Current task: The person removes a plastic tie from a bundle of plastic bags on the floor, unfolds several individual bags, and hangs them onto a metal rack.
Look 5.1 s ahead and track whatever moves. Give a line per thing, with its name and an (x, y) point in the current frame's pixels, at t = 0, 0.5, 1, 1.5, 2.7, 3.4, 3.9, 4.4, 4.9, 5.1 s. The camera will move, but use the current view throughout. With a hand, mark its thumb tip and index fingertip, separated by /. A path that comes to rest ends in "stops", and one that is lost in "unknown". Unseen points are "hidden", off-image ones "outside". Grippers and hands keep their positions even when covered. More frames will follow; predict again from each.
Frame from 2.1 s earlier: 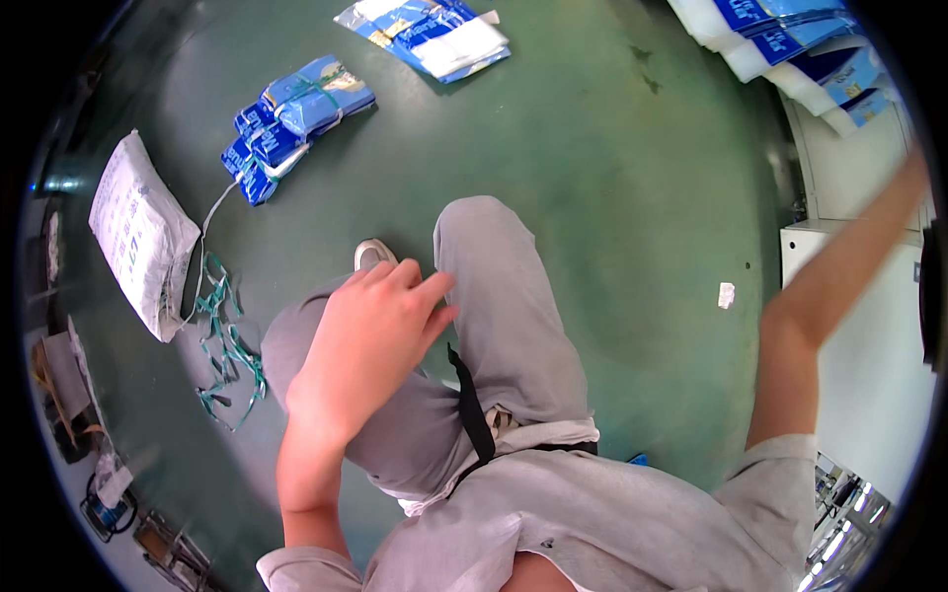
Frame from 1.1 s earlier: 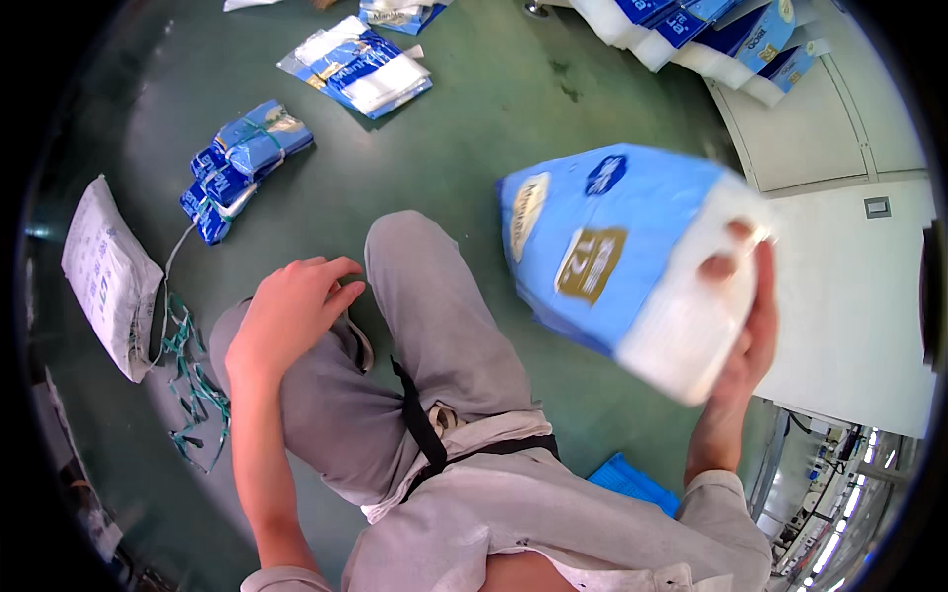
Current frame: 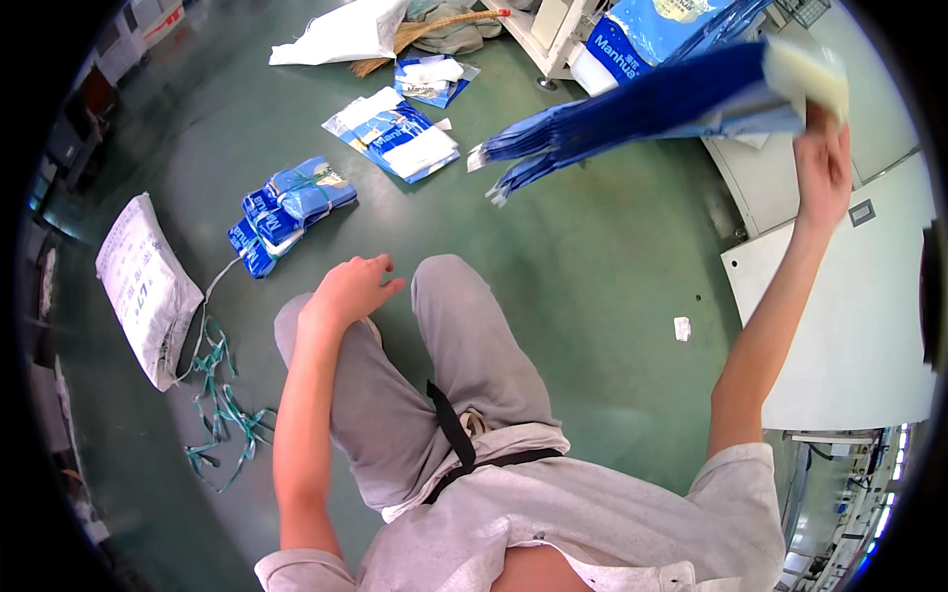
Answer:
stack of long blue and white plastic bags: (652, 107) (741, 398) (876, 465) (503, 250) (543, 184) (625, 205) (635, 141) (639, 103) (521, 252) (515, 265)
left hand: (398, 284)/(385, 271) (411, 285)/(391, 273) (408, 331)/(395, 315) (395, 348)/(382, 326) (385, 302)/(368, 302) (367, 298)/(351, 302) (390, 274)/(366, 284) (397, 361)/(378, 366) (394, 337)/(378, 333) (391, 320)/(370, 332)
right hand: (843, 124)/(825, 83) (899, 429)/(903, 401) (755, 45)/(770, 35) (531, 435)/(527, 424) (657, 35)/(623, 42) (788, 225)/(760, 205) unknown

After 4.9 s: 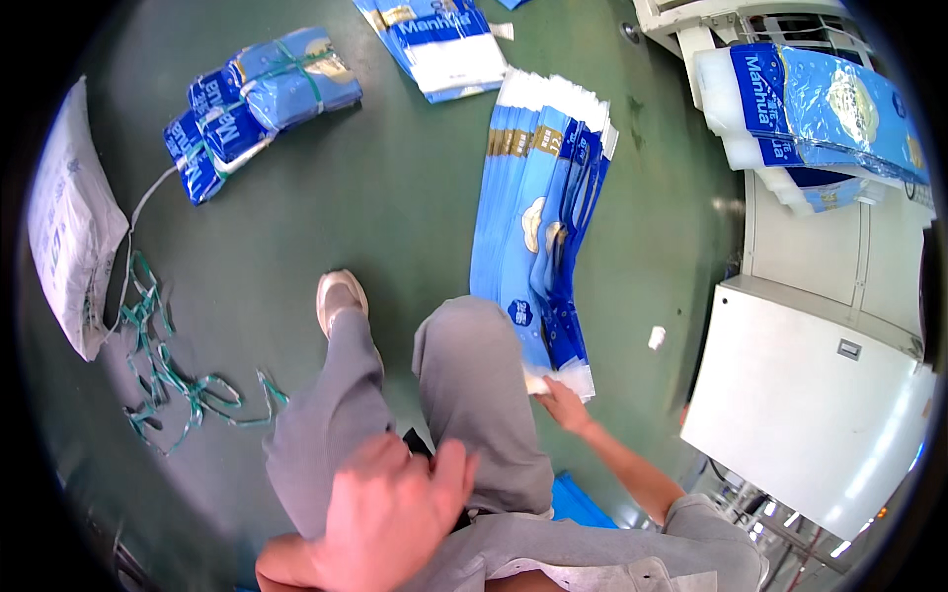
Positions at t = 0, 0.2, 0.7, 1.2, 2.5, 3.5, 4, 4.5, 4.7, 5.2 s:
stack of long blue and white plastic bags: (539, 229) (542, 270) (682, 477) (676, 524) (770, 308) (851, 101) (864, 78) (865, 92) (861, 89) (853, 88)
left hand: (457, 473)/(437, 472) (439, 427)/(405, 438) (396, 573)/(392, 565) outside unknown
right hand: (536, 399)/(539, 380) (579, 434)/(583, 412) (840, 520)/(807, 541) outside unknown

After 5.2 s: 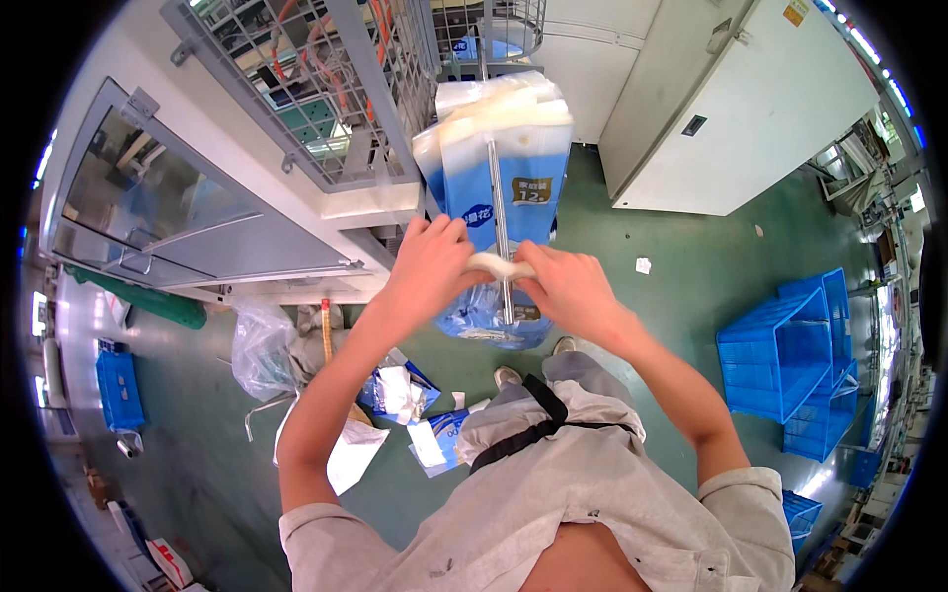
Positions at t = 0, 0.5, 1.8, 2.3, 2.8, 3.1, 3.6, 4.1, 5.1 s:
stack of long blue and white plastic bags: (495, 296) (481, 220) (488, 228) (488, 228) (488, 228) (488, 228) hidden hidden hidden
folded bundle of light blue plastic bags: (492, 489) (492, 489) (492, 489) (492, 489) (492, 489) (492, 489) (492, 490) (488, 486) (575, 437)
green plastic tie: (495, 491) (495, 491) (495, 491) (495, 491) (495, 491) (495, 491) (495, 491) (493, 488) (573, 437)
left hand: (485, 281)/(466, 258) (478, 160)/(453, 149) (596, 482)/(592, 491) (664, 494)/(665, 506) (660, 519)/(662, 520) (616, 507)/(615, 508) (505, 503)/(504, 508) (496, 492)/(492, 502) (586, 448)/(575, 449)
right hand: (525, 281)/(530, 265) (508, 155)/(518, 141) (676, 384)/(676, 383) (683, 417)/(677, 414) (725, 457)/(719, 461) (683, 443)/(680, 443) (599, 431)/(597, 432) (596, 421)/(593, 421) (596, 421)/(590, 418)

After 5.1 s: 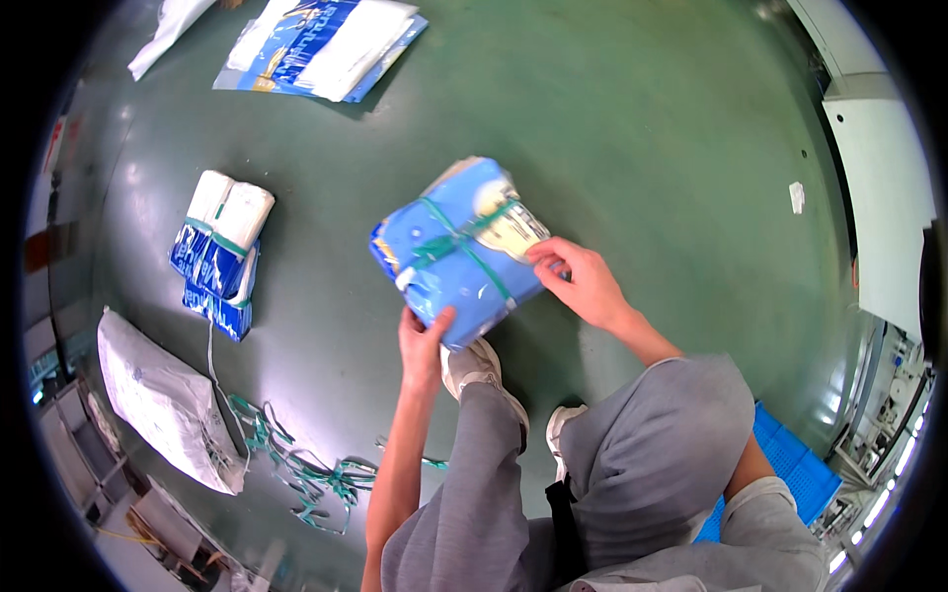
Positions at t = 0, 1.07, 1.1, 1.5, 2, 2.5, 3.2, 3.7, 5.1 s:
folded bundle of light blue plastic bags: (461, 247) (515, 259) (513, 260) (512, 258) (515, 262) (504, 260) (513, 258) (579, 217) (525, 255)
green plastic tie: (456, 238) (507, 265) (504, 264) (509, 260) (535, 270) (503, 265) (563, 276) (543, 309) hidden
left hand: (450, 309)/(430, 291) (490, 275)/(470, 277) (489, 275)/(469, 279) (477, 266)/(474, 289) (422, 280)/(438, 294) (474, 302)/(468, 272) (522, 285)/(499, 300) (572, 267)/(560, 229) (453, 281)/(446, 281)
right hand: (539, 273)/(534, 255) (507, 278)/(518, 276) (506, 279)/(516, 276) (508, 275)/(521, 277) (508, 275)/(519, 277) (511, 313)/(519, 313) (560, 267)/(556, 247) (418, 372)/(421, 339) (565, 280)/(580, 255)

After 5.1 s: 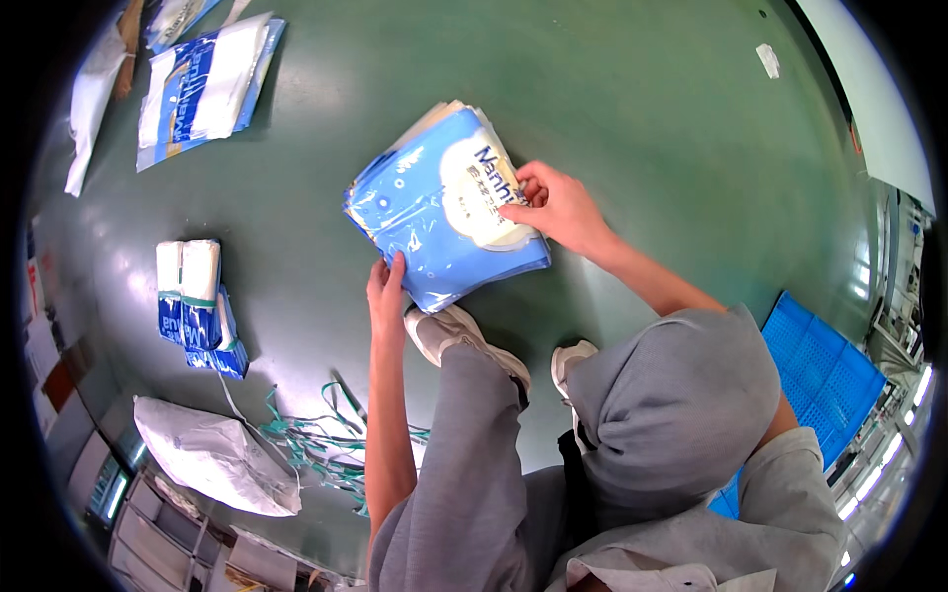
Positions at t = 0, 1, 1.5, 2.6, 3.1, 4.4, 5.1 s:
folded bundle of light blue plastic bags: (447, 204) (423, 196) (373, 237) (378, 229) stops
left hand: (397, 253)/(397, 252) (419, 285)/(372, 241) (300, 328)/(280, 317) (440, 271)/(406, 240) (410, 261)/(386, 237) (369, 296)/(334, 278) (404, 268)/(367, 251)
right hand: (504, 215)/(518, 182) (440, 272)/(423, 247) (488, 203)/(491, 170) (457, 276)/(452, 251) (471, 223)/(480, 191) (439, 253)/(429, 229) (454, 272)/(435, 245)

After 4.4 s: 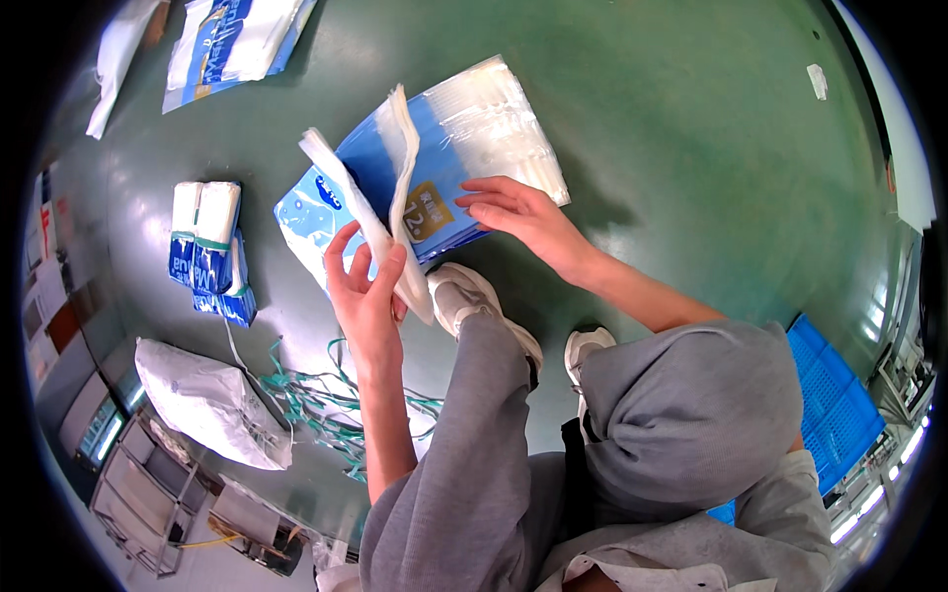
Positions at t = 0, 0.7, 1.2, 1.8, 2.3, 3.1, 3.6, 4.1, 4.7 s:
left hand: (397, 246)/(361, 226) (437, 222)/(399, 202) (424, 237)/(365, 217) (379, 241)/(347, 231) (418, 226)/(372, 210) (438, 211)/(401, 197) (415, 218)/(379, 200) (437, 212)/(397, 195) (425, 218)/(388, 197)
right hand: (475, 211)/(466, 187) (487, 233)/(470, 204) (462, 294)/(432, 256) (505, 178)/(515, 152) (451, 284)/(424, 237) (483, 241)/(469, 209) (524, 186)/(531, 158) (491, 232)/(486, 198) (543, 173)/(554, 158)

